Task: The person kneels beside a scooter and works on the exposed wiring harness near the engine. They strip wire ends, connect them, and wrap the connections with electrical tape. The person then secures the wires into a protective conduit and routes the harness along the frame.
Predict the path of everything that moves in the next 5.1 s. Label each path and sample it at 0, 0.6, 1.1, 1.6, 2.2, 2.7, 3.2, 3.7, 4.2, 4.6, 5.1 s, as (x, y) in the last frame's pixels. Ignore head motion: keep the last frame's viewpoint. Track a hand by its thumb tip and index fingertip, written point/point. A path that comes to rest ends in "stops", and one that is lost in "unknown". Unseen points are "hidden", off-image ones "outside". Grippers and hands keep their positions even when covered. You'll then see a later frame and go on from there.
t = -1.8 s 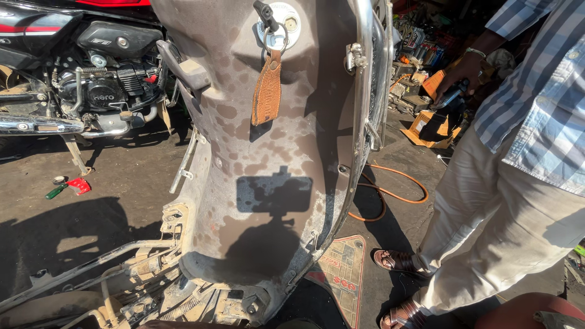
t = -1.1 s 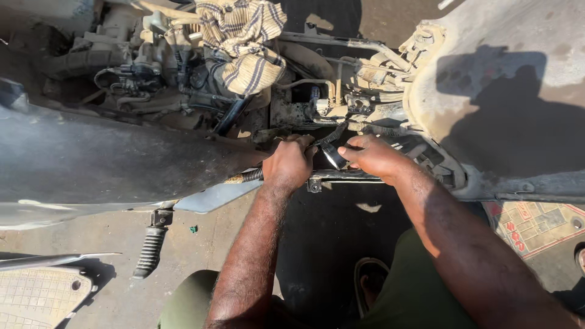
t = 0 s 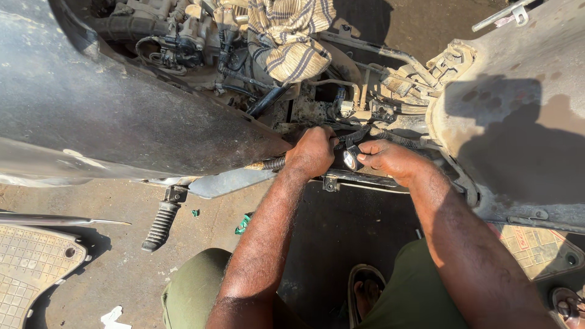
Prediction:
black electrical tape roll: (352, 158) (343, 153) (344, 153) (346, 154) hidden hidden (352, 157) (349, 148) (345, 140) (343, 133) (336, 148)
black corrugated wiring harness: (341, 140) (343, 140) (336, 140) (320, 147) (335, 139) (333, 142) (324, 147) (338, 138) (327, 145) (347, 128) (331, 138)
left hand: (335, 143)/(334, 141) (339, 138)/(334, 137) (352, 119)/(333, 122) (360, 160)/(343, 166) (335, 135)/(323, 136) (339, 123)/(327, 121) (373, 175)/(354, 173) (339, 144)/(329, 148) (334, 131)/(324, 133) (346, 144)/(331, 133) (330, 156)/(313, 138)
right hand: (357, 157)/(350, 159) (348, 148)/(348, 144) (351, 131)/(343, 131) (347, 126)/(348, 131) (345, 140)/(346, 133) (344, 139)/(347, 133) (344, 129)/(344, 131) (340, 144)/(343, 136) (336, 144)/(344, 137) (344, 128)/(342, 127) (343, 128)/(343, 129)

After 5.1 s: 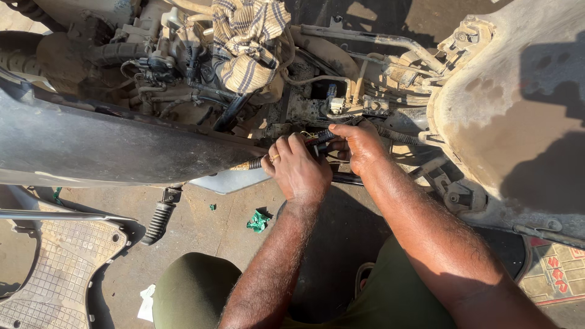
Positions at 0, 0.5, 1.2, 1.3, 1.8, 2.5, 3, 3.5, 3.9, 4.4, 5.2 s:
black electrical tape roll: (321, 149) (320, 153) (327, 155) (324, 154) (320, 142) (314, 125) (316, 152) (307, 131) (299, 114) (316, 154) (302, 118)
black corrugated wiring harness: (318, 138) (332, 137) (311, 144) (312, 142) (314, 141) (331, 125) (309, 141) (325, 137) (319, 140) (312, 141) (318, 139)
left hand: (315, 157)/(297, 139) (319, 139)/(307, 125) (341, 161)/(319, 163) (337, 163)/(320, 169) (320, 149)/(295, 130) (323, 132)/(304, 117) (320, 159)/(310, 166) (327, 154)/(299, 118) (310, 116)/(292, 107) (327, 159)/(312, 167) (310, 131)/(298, 110)

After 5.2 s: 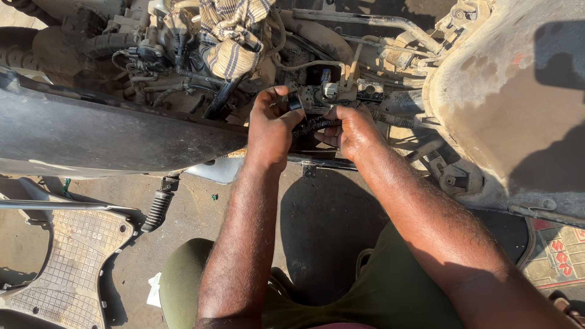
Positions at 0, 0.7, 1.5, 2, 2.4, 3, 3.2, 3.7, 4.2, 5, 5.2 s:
black electrical tape roll: (293, 103) (299, 142) (292, 131) (304, 144) (309, 145) (298, 118) (286, 120) (306, 146) hidden hidden hidden
left hand: (302, 116)/(290, 96) (307, 141)/(286, 131) (284, 134)/(274, 140) (296, 150)/(289, 146) (308, 155)/(287, 118) (310, 143)/(296, 109) (297, 126)/(291, 115) (310, 163)/(305, 161) (301, 132)/(282, 93) (300, 157)/(299, 137) (296, 124)/(299, 120)
right hand: (331, 112)/(328, 112) (330, 113)/(332, 110) (335, 111)/(337, 110) (336, 112)/(337, 110) (334, 112)/(337, 111) (335, 110)/(339, 108) (335, 111)/(337, 111) (336, 109)/(336, 109) (334, 110)/(339, 108) (334, 114)/(334, 116) (330, 114)/(332, 119)

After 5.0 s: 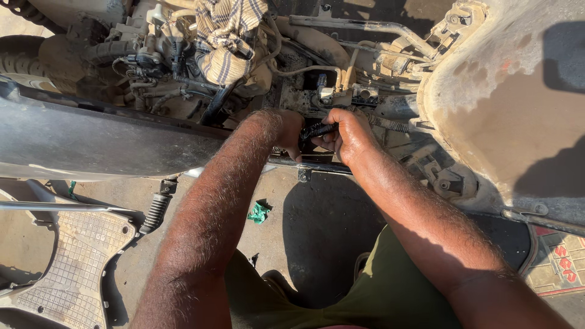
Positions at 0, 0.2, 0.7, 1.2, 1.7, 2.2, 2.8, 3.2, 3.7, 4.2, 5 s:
black electrical tape roll: hidden hidden hidden (289, 143) (291, 139) (301, 149) (306, 153) (325, 152) hidden hidden hidden
black corrugated wiring harness: (313, 131) (304, 135) (304, 135) (310, 130) (311, 129) (303, 133) (307, 129) (310, 126) (310, 119) (308, 138) (285, 122)
left hand: (296, 160)/(294, 141) (291, 128)/(294, 125) (322, 182)/(324, 163) (311, 159)/(298, 141) (306, 165)/(309, 155) (317, 183)/(325, 172) (298, 140)/(297, 129) (305, 135)/(293, 135) (309, 123)/(298, 129) (295, 156)/(296, 134) (207, 126)/(213, 123)
right hand: (329, 118)/(329, 120) (325, 118)/(328, 123) (326, 118)/(326, 116) (325, 118)/(325, 115) (324, 117)/(324, 114) (323, 114)/(323, 116) (317, 122)/(319, 127) (314, 145)/(319, 138) (263, 243)/(267, 245) (320, 139)/(313, 122) (292, 125)/(309, 112)

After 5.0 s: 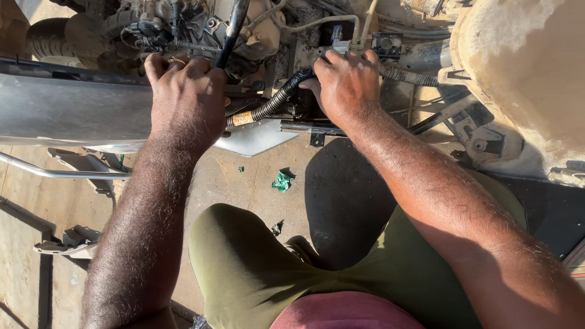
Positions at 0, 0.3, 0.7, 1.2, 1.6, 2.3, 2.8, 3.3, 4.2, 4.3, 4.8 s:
black corrugated wiring harness: (294, 83) (296, 80) (291, 92) (285, 92) (288, 108) (303, 106) (309, 108) (307, 108) (303, 110) (302, 111) (263, 122)
left hand: (210, 91)/(216, 88) (222, 97)/(225, 94) (288, 139)/(279, 115) (289, 144)/(278, 111) (286, 149)/(277, 115) (283, 145)/(281, 113) (286, 147)/(280, 115) (266, 130)/(260, 130) (254, 123)/(253, 136) stops
right hand: (302, 85)/(321, 69) (301, 85)/(319, 71) (303, 99)/(310, 86) (305, 97)/(316, 93) (313, 112)/(321, 107) (365, 119)/(340, 102) (381, 110)/(362, 90) (371, 111)/(366, 81) (352, 112)/(356, 91) (347, 112)/(353, 92) (275, 144)/(271, 100)

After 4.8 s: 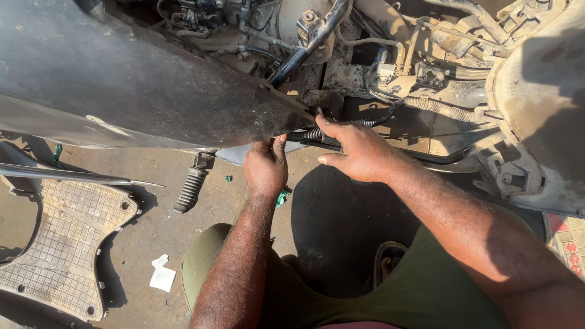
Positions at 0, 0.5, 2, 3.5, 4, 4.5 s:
black corrugated wiring harness: (315, 133) (357, 121) hidden hidden hidden hidden
left hand: (284, 136)/(278, 149) (293, 146)/(286, 154) outside unknown
right hand: (321, 158)/(319, 110) (320, 163)/(333, 155) outside unknown

